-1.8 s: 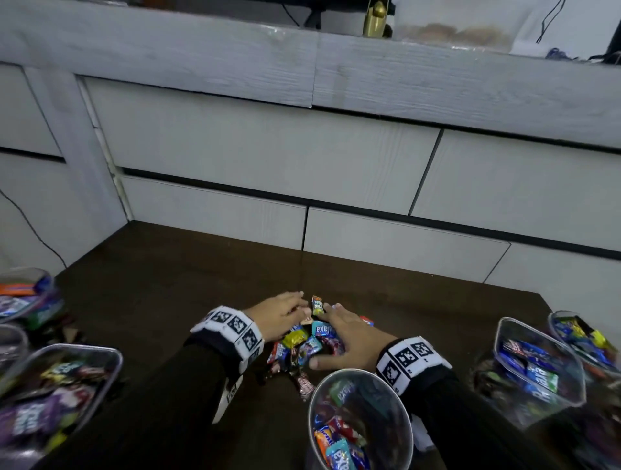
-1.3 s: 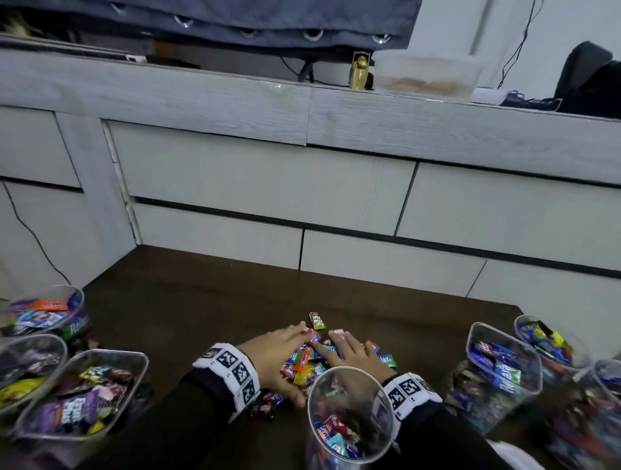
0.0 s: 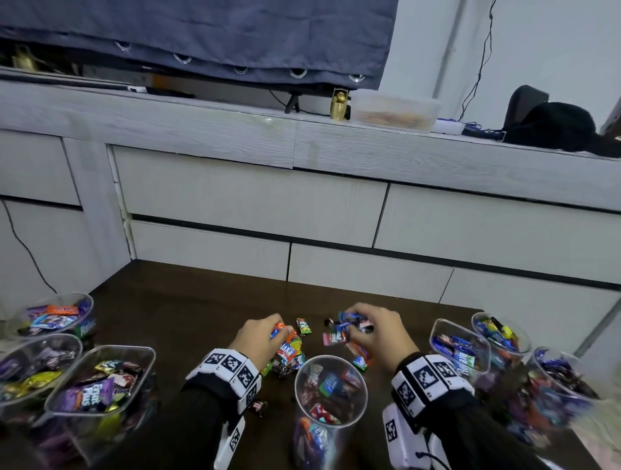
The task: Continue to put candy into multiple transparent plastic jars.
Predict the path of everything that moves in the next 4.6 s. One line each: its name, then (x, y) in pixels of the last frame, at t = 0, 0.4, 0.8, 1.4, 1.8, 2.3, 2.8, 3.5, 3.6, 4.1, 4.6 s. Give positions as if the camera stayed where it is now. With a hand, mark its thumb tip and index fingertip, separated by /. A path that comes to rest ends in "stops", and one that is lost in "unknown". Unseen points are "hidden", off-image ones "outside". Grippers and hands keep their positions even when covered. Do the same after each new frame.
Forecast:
handful of mixed wrapped candies: (347, 328) (336, 351) (332, 372) (326, 389) hidden hidden hidden hidden hidden hidden hidden
handful of orange and blue candies: (282, 341) (274, 347) (279, 349) (283, 348) (286, 348) (305, 312) (342, 342) (342, 375) (340, 375) (335, 403) hidden
left hand: (291, 324)/(282, 330) (280, 330)/(271, 338) (284, 332)/(275, 338) (291, 328)/(280, 335) (293, 330)/(283, 339) (314, 292)/(306, 299) (356, 329)/(351, 327) (360, 381)/(355, 372) (358, 381)/(351, 378) (360, 379)/(358, 371) (274, 336)/(278, 324)
right hand: (348, 327)/(341, 319) (327, 352)/(317, 341) (321, 372)/(312, 357) (304, 390)/(305, 369) (298, 365)/(307, 369) (305, 351)/(311, 370) (317, 442)/(335, 346) (316, 432)/(330, 358) (316, 432)/(332, 357) (316, 432)/(331, 357) (376, 357)/(375, 332)

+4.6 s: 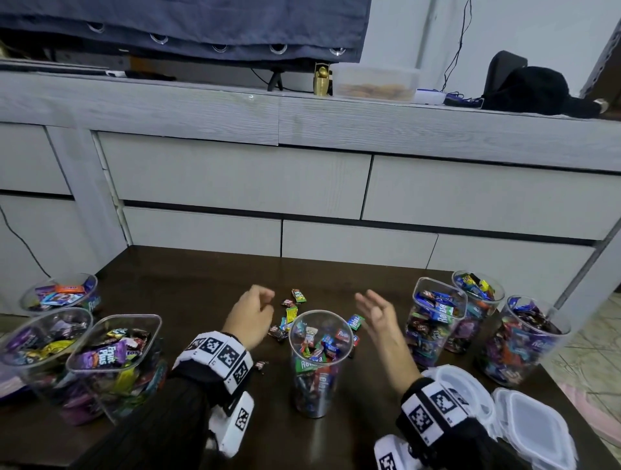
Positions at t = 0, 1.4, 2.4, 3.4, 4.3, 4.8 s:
handful of dark wrapped candies: hidden hidden hidden hidden (357, 316) (326, 301)
handful of blue and yellow candies: (288, 315) (302, 320) hidden (271, 334) stops
left hand: (270, 302)/(274, 292) (308, 331)/(313, 294) (299, 335)/(291, 324) (282, 334)/(266, 321) (277, 346)/(271, 330) (277, 345)/(267, 332)
right hand: (362, 308)/(362, 291) (303, 341)/(307, 313) (312, 331)/(313, 338) (324, 353)/(318, 351) (350, 324)/(345, 316) (318, 310)/(311, 303)

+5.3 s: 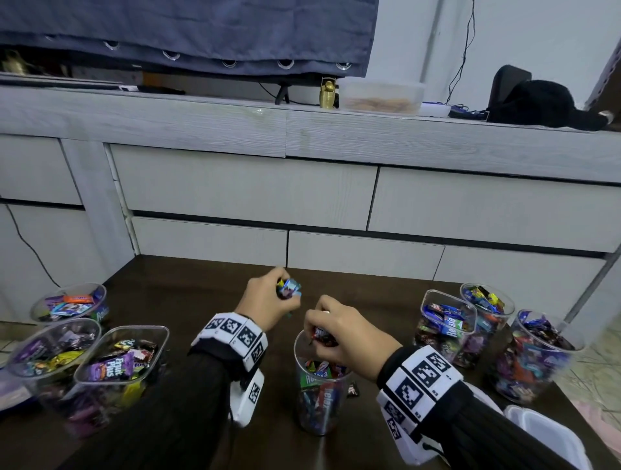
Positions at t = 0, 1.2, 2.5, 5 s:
round clear plastic jar: (321, 383) (321, 383) (321, 383) (242, 333)
handful of blue and yellow candies: (287, 289) (340, 341) (332, 362) hidden
left hand: (298, 298)/(288, 288) (350, 353)/(346, 338) (359, 352)/(356, 322) (242, 327)/(255, 270)
right hand: (310, 340)/(306, 331) (321, 394)/(324, 326) (322, 393)/(325, 323) (243, 365)/(241, 357)

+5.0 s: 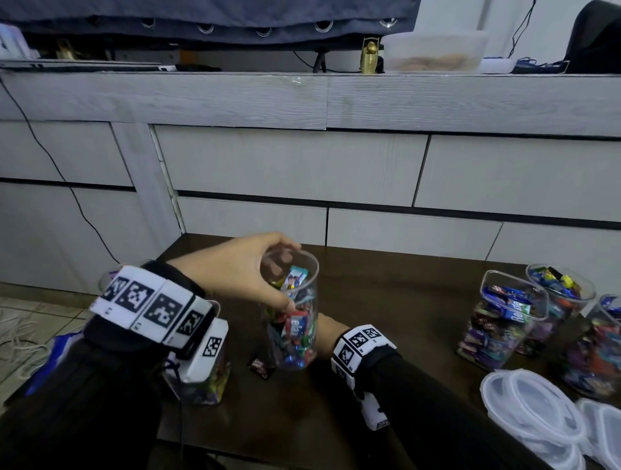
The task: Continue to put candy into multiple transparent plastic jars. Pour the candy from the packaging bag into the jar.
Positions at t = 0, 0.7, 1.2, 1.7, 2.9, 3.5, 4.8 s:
round clear plastic jar: (290, 310) (301, 295) (322, 323) (353, 332) (371, 337) (372, 352) (372, 352)
blue-edged zip candy bag: (53, 357) (53, 357) (53, 357) (53, 357) (53, 357) hidden (2, 362)
small dark wrapped candy: (260, 367) (281, 363) (320, 323) (368, 273) hidden hidden hidden
left hand: (292, 305)/(302, 248) (307, 290)/(303, 242) (330, 319)/(330, 269) (361, 338)/(351, 262) (372, 358)/(368, 297) (171, 245)/(178, 225) (34, 369)/(8, 373)
right hand: (289, 341)/(286, 333) (307, 373)/(281, 366) (390, 343)/(377, 340) (363, 282)/(354, 268) (373, 331)/(375, 281) (281, 290)/(276, 272) (261, 380)/(267, 343)

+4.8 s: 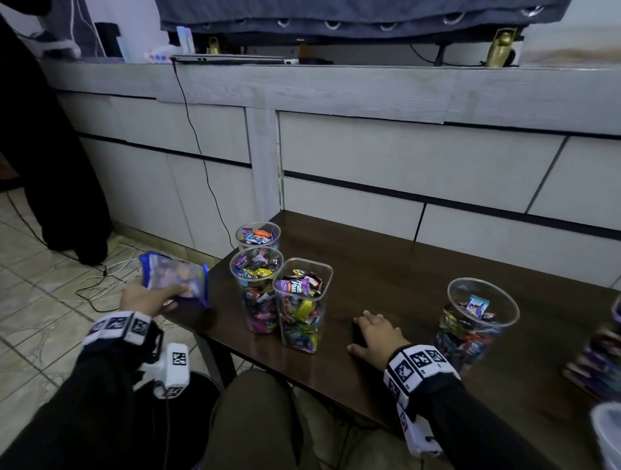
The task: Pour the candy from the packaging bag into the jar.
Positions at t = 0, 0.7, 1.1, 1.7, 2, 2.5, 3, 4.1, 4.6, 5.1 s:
blue-edged zip candy bag: (176, 278) (399, 201) (462, 309) (446, 386) (443, 387) (445, 394) (449, 407) (443, 413) (442, 355) (452, 252)
left hand: (184, 291)/(167, 290) (405, 198)/(396, 184) (478, 315)/(483, 285) (449, 363)/(454, 348) (453, 350)/(460, 346) (454, 367)/(461, 360) (464, 383)/(463, 379) (469, 405)/(451, 381) (411, 278)/(409, 275) (437, 279)/(442, 297)
right hand: (348, 345)/(355, 316) (435, 256)/(432, 256) (511, 274)/(503, 255) (474, 360)/(473, 353) (471, 347)/(465, 354) (469, 357)/(464, 361) (470, 371)/(469, 376) (471, 373)/(463, 364) (482, 322)/(477, 324) (490, 247)/(494, 245)

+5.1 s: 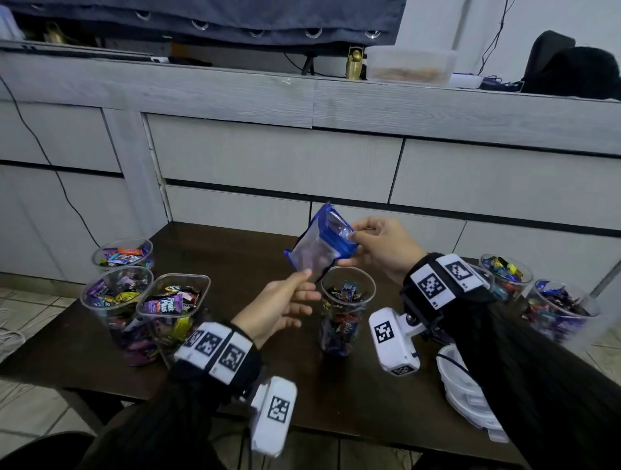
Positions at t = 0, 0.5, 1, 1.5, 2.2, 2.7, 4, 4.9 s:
blue-edged zip candy bag: (321, 244) (335, 230) (356, 238) (358, 240) (360, 239) (355, 245) (356, 244) (361, 221)
left hand: (309, 272)/(317, 287) (324, 236)/(312, 229) (341, 248)/(338, 213) (338, 253)/(335, 217) (337, 251)/(338, 213) (330, 253)/(330, 226) (332, 254)/(339, 241) (332, 237)/(333, 220)
right hand: (347, 236)/(348, 234) (345, 264)/(354, 233) (372, 263)/(372, 248) (367, 267)/(368, 249) (369, 266)/(367, 248) (369, 265)/(368, 252) (363, 270)/(359, 249) (377, 244)/(372, 235)

